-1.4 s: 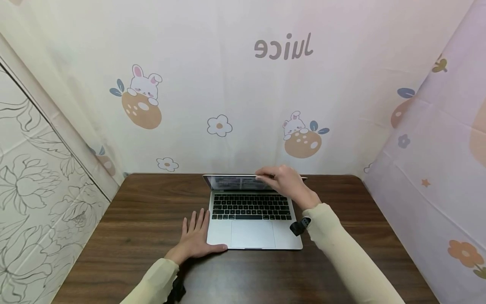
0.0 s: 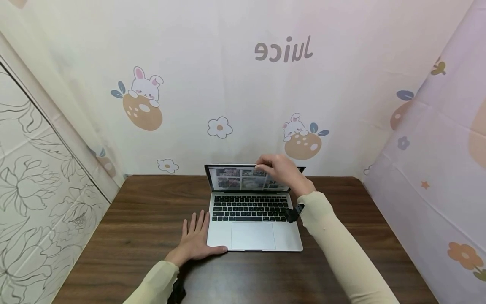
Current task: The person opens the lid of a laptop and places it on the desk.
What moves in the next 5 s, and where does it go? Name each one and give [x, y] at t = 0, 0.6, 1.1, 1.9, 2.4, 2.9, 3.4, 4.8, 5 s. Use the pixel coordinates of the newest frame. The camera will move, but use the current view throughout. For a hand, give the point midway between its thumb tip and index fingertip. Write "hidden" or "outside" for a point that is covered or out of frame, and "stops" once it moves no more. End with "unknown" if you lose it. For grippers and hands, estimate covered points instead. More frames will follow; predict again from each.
right hand: [263, 169] [263, 167] [262, 165] [262, 160] [262, 158] [262, 157] [261, 156] [260, 151] [260, 151]

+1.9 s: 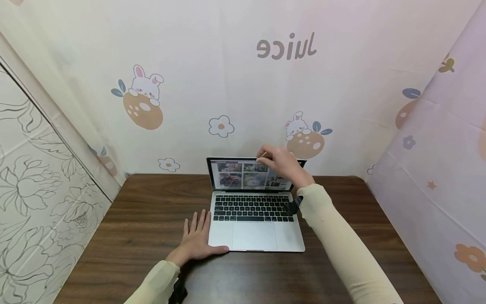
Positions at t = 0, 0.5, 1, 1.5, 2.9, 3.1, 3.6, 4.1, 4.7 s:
right hand: [264, 160] [264, 158] [264, 157] [263, 156] [262, 151] [262, 150] [262, 148] stops

